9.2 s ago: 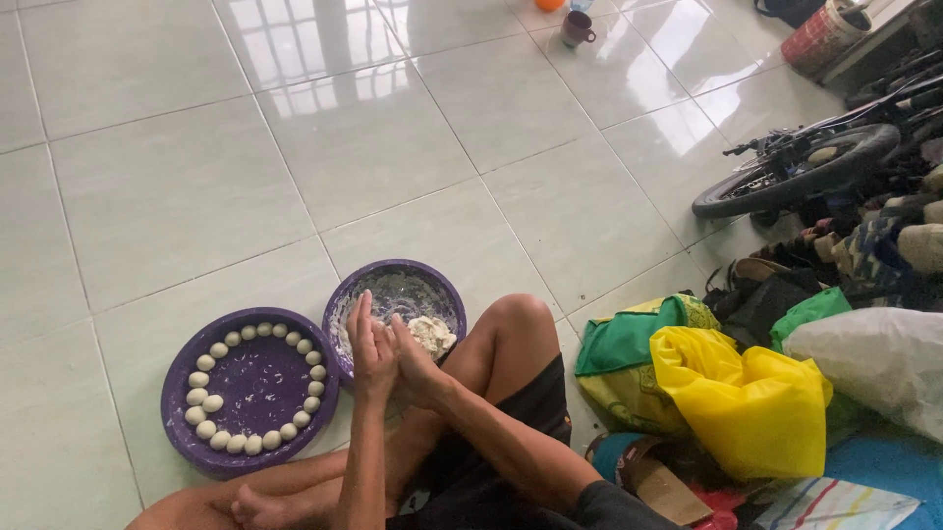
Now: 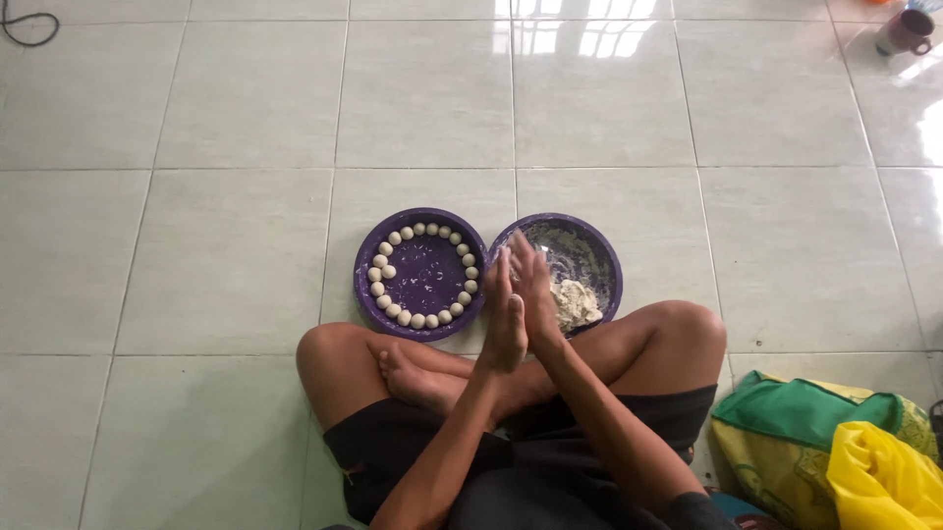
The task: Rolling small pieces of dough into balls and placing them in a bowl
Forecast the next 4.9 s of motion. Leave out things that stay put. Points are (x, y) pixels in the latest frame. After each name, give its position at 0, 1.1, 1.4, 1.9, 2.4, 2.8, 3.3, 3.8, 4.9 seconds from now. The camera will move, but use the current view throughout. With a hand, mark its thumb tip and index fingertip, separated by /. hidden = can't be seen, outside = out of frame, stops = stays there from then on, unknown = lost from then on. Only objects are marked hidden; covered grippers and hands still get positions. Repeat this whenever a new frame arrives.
left hand: (513, 299)/(504, 255) (489, 277)/(486, 238) (493, 278)/(491, 241) (511, 279)/(508, 243) (503, 276)/(494, 237) (507, 286)/(496, 246) (506, 269)/(493, 232) (502, 285)/(491, 248) (513, 286)/(502, 248)
right hand: (533, 265)/(506, 241) (528, 284)/(503, 265) (498, 296)/(511, 257) (515, 285)/(525, 244) (497, 290)/(499, 253) (497, 284)/(500, 248) (498, 276)/(497, 244) (500, 281)/(497, 252) (507, 282)/(500, 258)

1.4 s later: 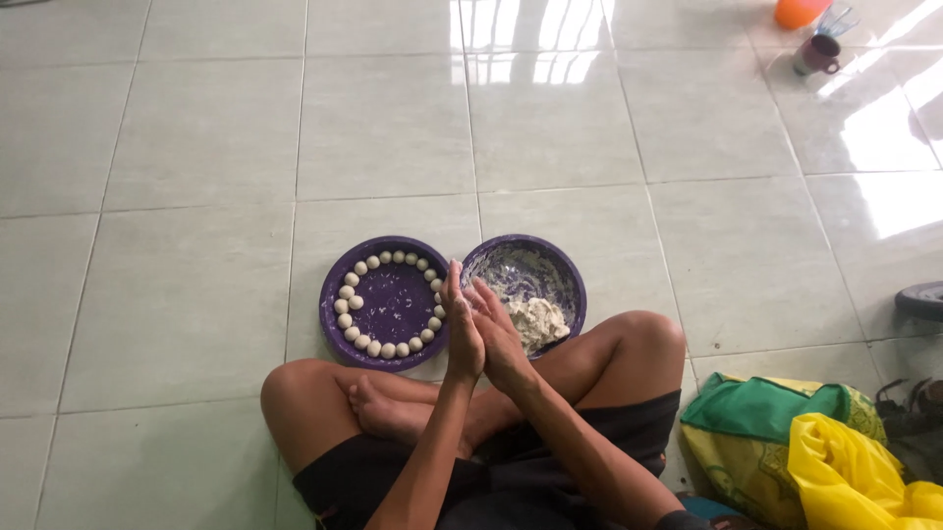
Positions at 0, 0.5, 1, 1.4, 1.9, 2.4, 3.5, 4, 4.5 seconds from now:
left hand: (460, 299)/(456, 262) (478, 298)/(473, 263) (470, 296)/(459, 259) (474, 305)/(461, 267) (472, 289)/(457, 253) (469, 305)/(456, 269) (480, 306)/(468, 269) (480, 302)/(469, 262) (475, 300)/(464, 259)
right hand: (466, 316)/(477, 277) (482, 304)/(490, 264) (464, 311)/(465, 273) (465, 304)/(465, 268) (465, 297)/(462, 265) (467, 301)/(463, 272) (475, 302)/(467, 279) (471, 293)/(461, 272) (469, 297)/(456, 279)

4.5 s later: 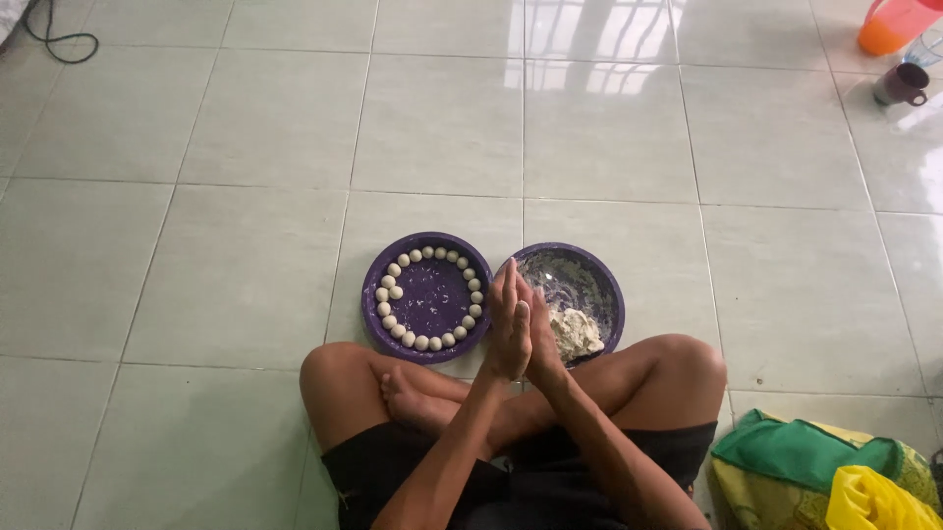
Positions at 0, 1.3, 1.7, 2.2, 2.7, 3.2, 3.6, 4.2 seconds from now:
left hand: (521, 306)/(513, 264) (551, 312)/(547, 271) (554, 308)/(549, 264) (518, 308)/(514, 267) (513, 317)/(505, 280) (503, 317)/(497, 279) (499, 309)/(492, 272) (505, 319)/(496, 282)
right hand: (512, 302)/(500, 283) (544, 297)/(531, 281) (546, 298)/(530, 285) (515, 310)/(497, 299) (513, 299)/(494, 291) (499, 302)/(478, 298) stops

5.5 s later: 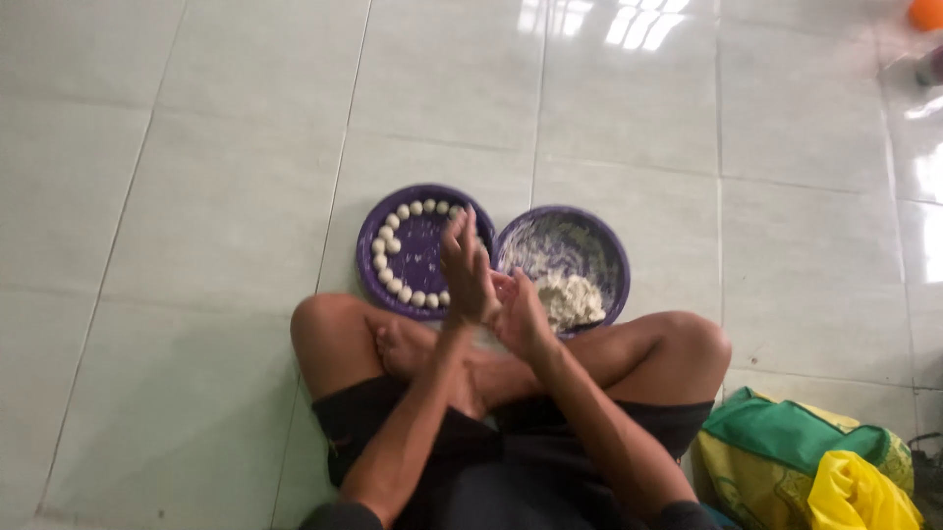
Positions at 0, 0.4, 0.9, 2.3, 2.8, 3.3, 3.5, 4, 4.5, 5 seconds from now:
small white dough ball: (490, 268) (450, 263) (409, 257) (400, 258) stops
small piece of dough: hidden hidden hidden hidden hidden (543, 287) (530, 286) (533, 284) (512, 263) (519, 257)
left hand: (479, 253)/(471, 213) (398, 238)/(396, 225) (384, 248)/(389, 236) (533, 310)/(541, 294) (537, 311)/(545, 293) (534, 306)/(548, 288) (520, 297)/(531, 269) (524, 297)/(535, 266) (509, 277)/(513, 247) (517, 269)/(523, 247)
right hand: (507, 272)/(479, 275) (462, 267)/(460, 254) (415, 263)/(416, 250) (554, 292)/(557, 292) (547, 287)/(551, 290) (552, 294)/(556, 294) (542, 294)/(545, 294) (550, 287)/(547, 291) (554, 268)/(545, 268) (556, 274)/(552, 262)

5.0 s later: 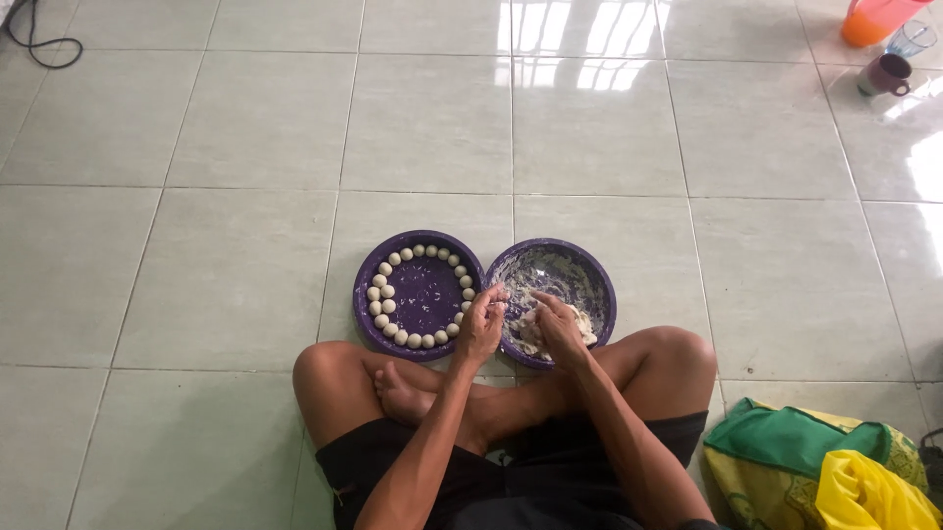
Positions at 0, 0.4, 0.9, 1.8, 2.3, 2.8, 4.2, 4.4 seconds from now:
left hand: (499, 306)/(503, 285) (515, 296)/(520, 275) (538, 306)/(543, 279) (534, 305)/(527, 267) (542, 312)/(535, 267) (535, 313)/(529, 270) (558, 303)/(556, 271) (542, 296)/(537, 265)
right hand: (536, 307)/(533, 296) (535, 324)/(534, 284) (528, 333)/(531, 293) (531, 328)/(536, 289) (532, 324)/(535, 286) (537, 328)/(537, 292) (560, 312)/(563, 279) (555, 309)/(557, 276)

